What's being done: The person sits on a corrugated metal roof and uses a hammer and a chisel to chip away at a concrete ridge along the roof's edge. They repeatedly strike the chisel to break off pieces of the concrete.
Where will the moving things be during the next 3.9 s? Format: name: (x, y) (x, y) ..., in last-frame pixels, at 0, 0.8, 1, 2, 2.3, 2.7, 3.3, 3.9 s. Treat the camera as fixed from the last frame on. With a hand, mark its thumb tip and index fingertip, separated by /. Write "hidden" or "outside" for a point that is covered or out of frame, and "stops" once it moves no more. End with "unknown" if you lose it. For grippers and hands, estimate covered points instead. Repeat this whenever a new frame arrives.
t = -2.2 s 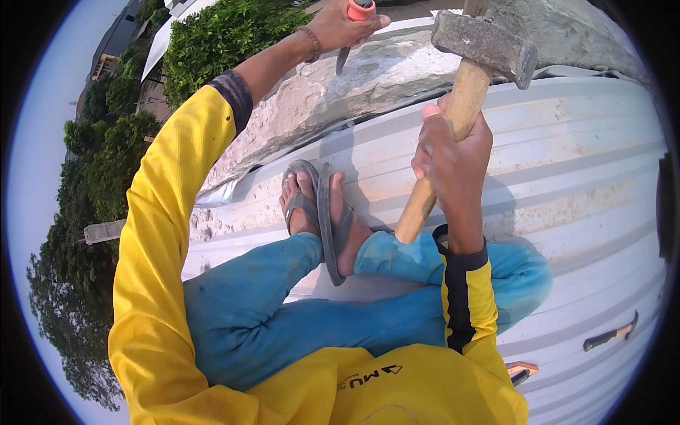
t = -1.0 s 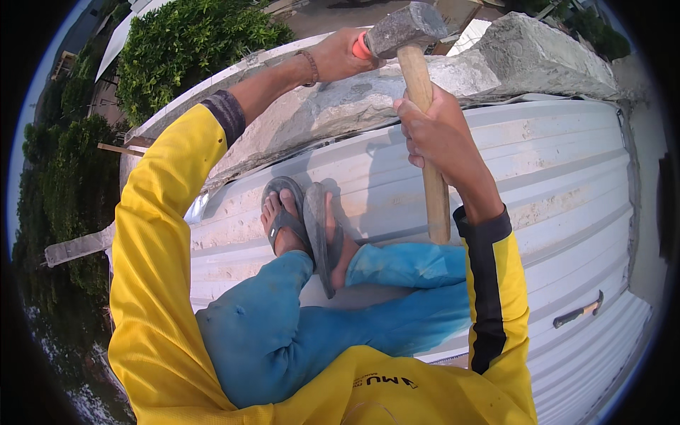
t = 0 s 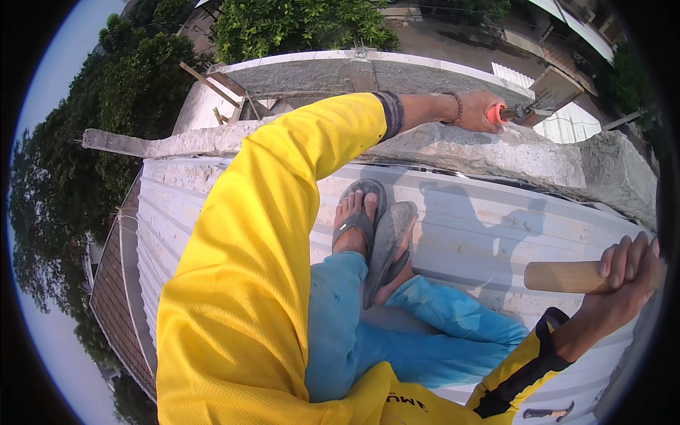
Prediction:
small sledgehammer with wooden handle: (611, 277) (617, 216) (526, 194) (653, 246) (529, 195) (617, 198) (495, 262) (475, 275)
steel chisel with orange grip: (491, 114) (481, 105) (478, 101) (488, 108) (481, 104) (484, 111) (478, 135) (481, 161)
left hand: (499, 134)/(492, 118) (499, 134)/(487, 116) (495, 127)/(483, 111) (497, 131)/(488, 114) (494, 129)/(489, 115) (496, 126)/(489, 113) (489, 144)/(491, 129) (493, 182)/(500, 171)
right hand: (642, 234)/(636, 239) (610, 187)/(605, 197) (513, 191)/(515, 198) unknown

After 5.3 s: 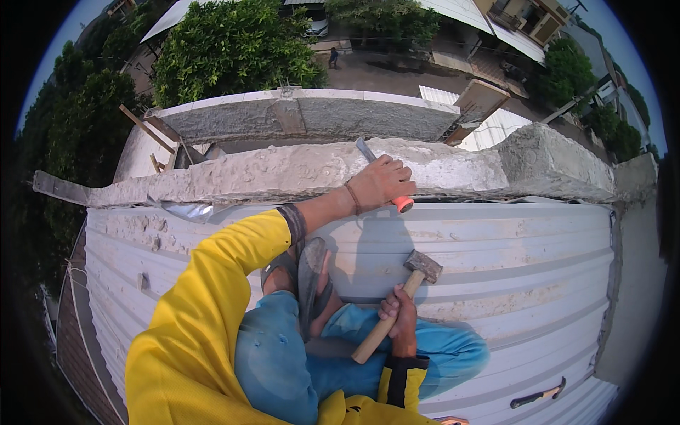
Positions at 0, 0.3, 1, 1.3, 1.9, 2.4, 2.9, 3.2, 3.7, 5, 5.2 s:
small sledgehammer with wooden handle: (405, 294) (405, 294) (405, 294) (403, 293) (404, 294) (403, 292) (403, 294) (425, 298) (464, 273) (461, 293) (461, 292)
steel chisel with orange grip: (385, 175) (379, 175) (379, 176) (379, 176) (378, 175) (384, 172) (433, 188) (421, 203) (421, 196) (435, 205) (434, 204)
left hand: (399, 197)/(405, 191) (390, 197)/(397, 191) (392, 199)/(398, 192) (395, 203)/(396, 192) (394, 203)/(396, 191) (399, 194)/(401, 183) (456, 207)/(449, 187) (443, 220)/(441, 205) (441, 210)/(444, 199) (451, 219)/(454, 207) (450, 217)/(454, 207)
right hand: (399, 286)/(400, 288) (397, 287)/(400, 289) (397, 286)/(400, 288) (397, 286)/(399, 287) (396, 286)/(398, 287) (400, 286)/(397, 288) (400, 286)/(395, 287) (418, 291)/(415, 294) (449, 267)/(446, 270) (449, 288)/(446, 286) (449, 284)/(447, 283)

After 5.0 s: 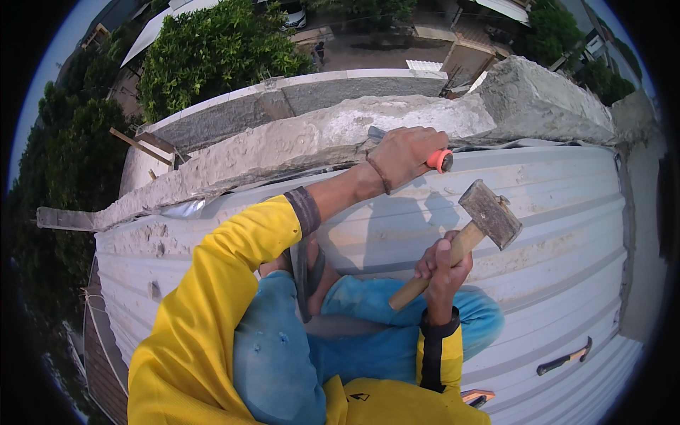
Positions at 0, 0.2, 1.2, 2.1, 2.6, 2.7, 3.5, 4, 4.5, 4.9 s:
small sledgehammer with wooden handle: (460, 244) (460, 242) (469, 255) (485, 272) (415, 248) (414, 256) (488, 295) (438, 264) (411, 255) (536, 311)
steel chisel with orange grip: (416, 151) (416, 150) (404, 163) (398, 183) (389, 167) (383, 175) (393, 168) (390, 168) (390, 172) (395, 169)
left hand: (437, 164)/(438, 150) (436, 162)/(438, 149) (421, 174)/(425, 164) (417, 198)/(419, 187) (405, 188)/(412, 174) (399, 194)/(406, 180) (406, 181)/(409, 168) stops
right hand: (445, 239)/(444, 238) (445, 235)/(444, 234) (459, 247)/(453, 249) (478, 261)/(470, 260) (418, 248)/(415, 252) (401, 250)/(398, 254) (495, 281)/(484, 280) (438, 250)/(431, 256) (415, 239)/(413, 244) (559, 307)/(541, 318)

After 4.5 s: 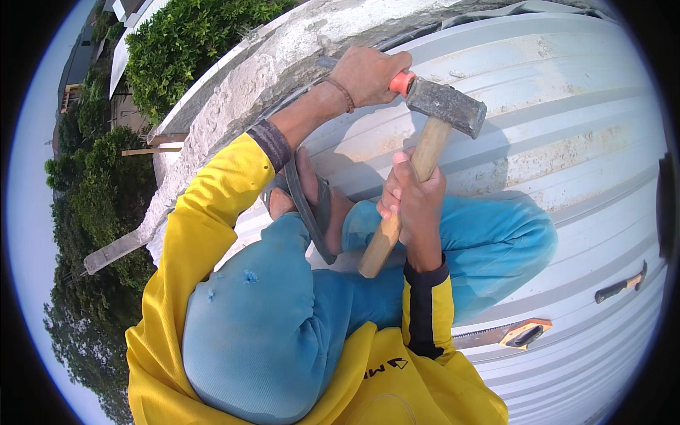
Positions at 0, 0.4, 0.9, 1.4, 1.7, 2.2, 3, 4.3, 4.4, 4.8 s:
small sledgehammer with wooden handle: (420, 168) (595, 237) (564, 229) (504, 188) (569, 216) (606, 238) (431, 156) (452, 161) (447, 159) (446, 158)
steel chisel with orange grip: (374, 74) (379, 69) (370, 71) (370, 69) (378, 70) (376, 70) (382, 68) (326, 51) (280, 27) (254, 40)
left hand: (397, 79)/(397, 62) (401, 77)/(401, 61) (401, 78)/(398, 64) (394, 80)/(392, 65) (398, 78)/(396, 63) (401, 81)/(401, 64) (396, 81)/(396, 64) (339, 58)/(334, 44) (304, 28)/(294, 17) (280, 25)/(259, 34)
right hand: (418, 146)/(419, 153) (622, 233)/(601, 248) (595, 217)/(581, 221) (508, 165)/(501, 170) (580, 186)/(564, 197) (637, 240)/(615, 259) (494, 161)/(485, 174) (428, 147)/(433, 153) stops

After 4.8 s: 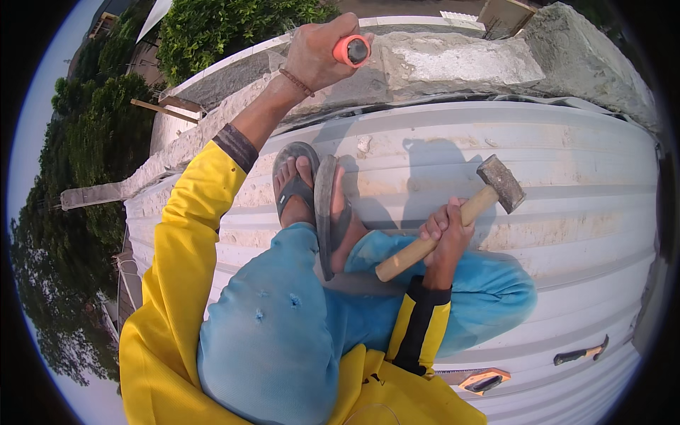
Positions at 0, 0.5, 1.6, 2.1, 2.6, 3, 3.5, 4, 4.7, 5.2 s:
small sledgehammer with wooden handle: (464, 214) (459, 212) (504, 281) (469, 248) (437, 203) (402, 172) (506, 300) (537, 316) (487, 236) (448, 223)
steel chisel with orange grip: (340, 48) (392, 115) (412, 94) (396, 83) (399, 84) (403, 85) (402, 86) (404, 85) (397, 105) (378, 89)
left hand: (370, 45)/(348, 44) (426, 129)/(409, 118) (433, 108)/(436, 90) (424, 99)/(423, 80) (419, 99)/(418, 83) (421, 103)/(421, 86) (424, 104)/(425, 87) (422, 103)/(422, 87) (420, 118)/(420, 105) (401, 100)/(399, 82)
right hand: (452, 199)/(455, 207) (445, 200)/(449, 205) (508, 250)/(496, 245) (456, 216)/(458, 221) (420, 185)/(423, 196) (405, 172)/(406, 180) (526, 257)/(508, 255) (569, 302)/(548, 296) (477, 207)/(471, 215) (426, 178)/(424, 193)

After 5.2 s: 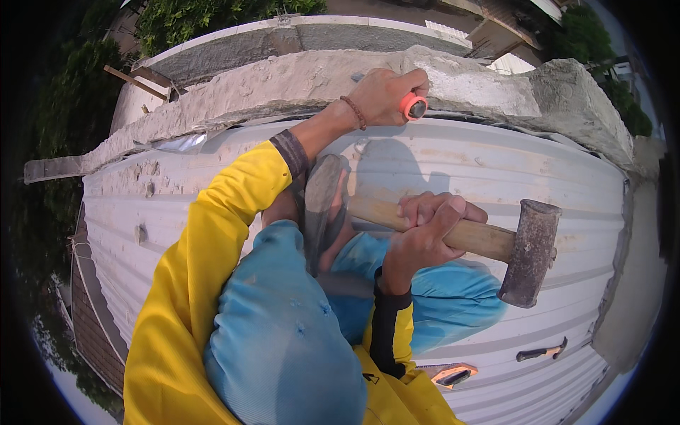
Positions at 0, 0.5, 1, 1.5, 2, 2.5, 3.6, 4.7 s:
small sledgehammer with wooden handle: (464, 234) (534, 293) (532, 297) (490, 233) (414, 192) (393, 172) (455, 204) (425, 207)
steel chisel with orange grip: (394, 96) (395, 94) (393, 91) (388, 85) (383, 84) (378, 86) (386, 87) (389, 109)
left hand: (412, 110)/(417, 94) (409, 104)/(410, 88) (407, 102)/(409, 87) (406, 95)/(409, 81) (402, 94)/(402, 78) (400, 96)/(399, 84) (401, 98)/(403, 85) (404, 118)/(405, 103)
right hand: (451, 193)/(443, 205) (572, 285)/(550, 287) (562, 277)/(543, 277) (487, 208)/(481, 213) (403, 171)/(401, 181) (375, 159)/(378, 167) (439, 174)/(435, 180) (403, 195)/(404, 201)

